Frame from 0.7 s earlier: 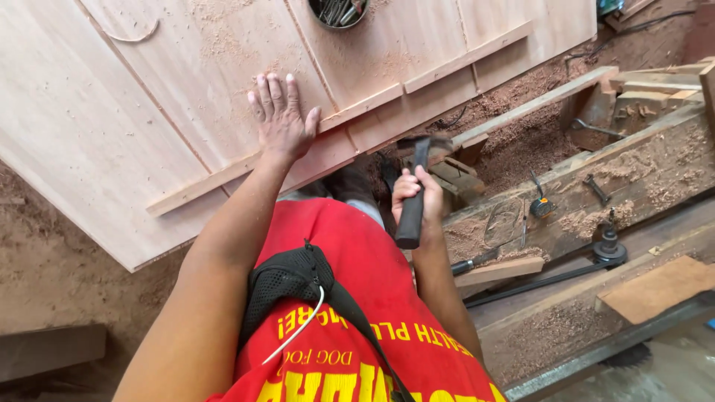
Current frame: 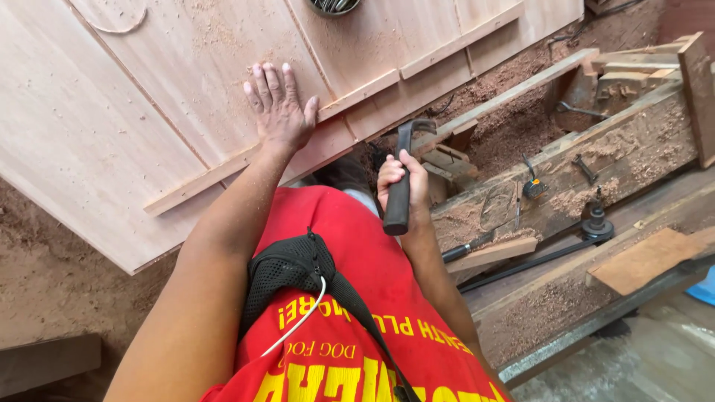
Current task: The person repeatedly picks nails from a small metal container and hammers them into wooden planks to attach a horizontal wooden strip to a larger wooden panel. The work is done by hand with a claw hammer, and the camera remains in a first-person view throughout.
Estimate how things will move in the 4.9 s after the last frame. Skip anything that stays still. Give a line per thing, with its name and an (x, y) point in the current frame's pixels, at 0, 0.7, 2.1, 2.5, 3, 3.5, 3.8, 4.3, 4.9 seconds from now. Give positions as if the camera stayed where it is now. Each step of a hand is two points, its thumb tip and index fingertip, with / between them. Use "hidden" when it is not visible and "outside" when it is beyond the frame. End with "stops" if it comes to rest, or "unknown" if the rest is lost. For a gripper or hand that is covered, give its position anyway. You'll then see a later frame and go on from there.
claw hammer with black handle: (400, 175) (414, 157) (446, 187) (476, 171) (469, 137) (460, 123) (465, 122) (477, 116) (517, 175)
small metal nail: hidden hidden hidden hidden (387, 94) (384, 86) (404, 78) (457, 49) (517, 16)
left hand: (317, 100)/(285, 66) (321, 101)/(287, 66) outside outside (386, 96)/(387, 88) (388, 93)/(391, 82) (405, 80)/(405, 79) (435, 57)/(434, 53) (522, 7)/(518, 8)
right hand: (398, 150)/(395, 159) (418, 134)/(417, 144) (427, 216)/(431, 211) (454, 200)/(457, 192) (458, 174)/(462, 162) (462, 161)/(458, 149) (470, 154)/(470, 140) (480, 151)/(476, 152) (509, 180)/(505, 185)

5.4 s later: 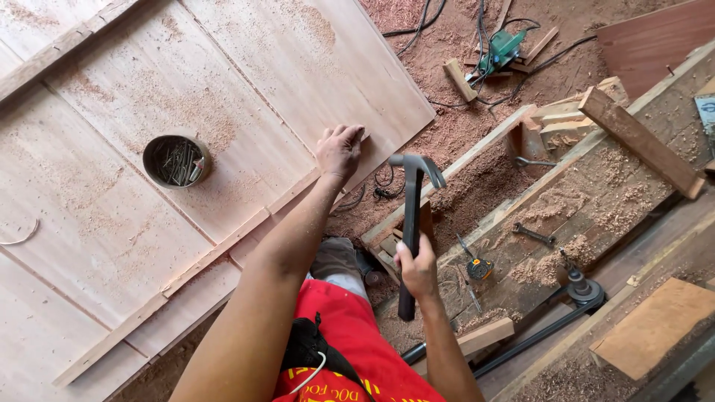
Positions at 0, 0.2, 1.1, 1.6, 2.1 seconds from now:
claw hammer with black handle: (410, 229) (402, 196) (400, 188) (400, 203) (395, 177)
left hand: (361, 135)/(363, 129) (360, 139)/(365, 132) (358, 142)/(364, 130) (347, 180)/(343, 152) (346, 173)/(340, 147)
right hand: (399, 245)/(401, 238) (395, 214)/(403, 202) (391, 206)/(400, 203) (394, 218)/(398, 215) (389, 200)/(395, 194)

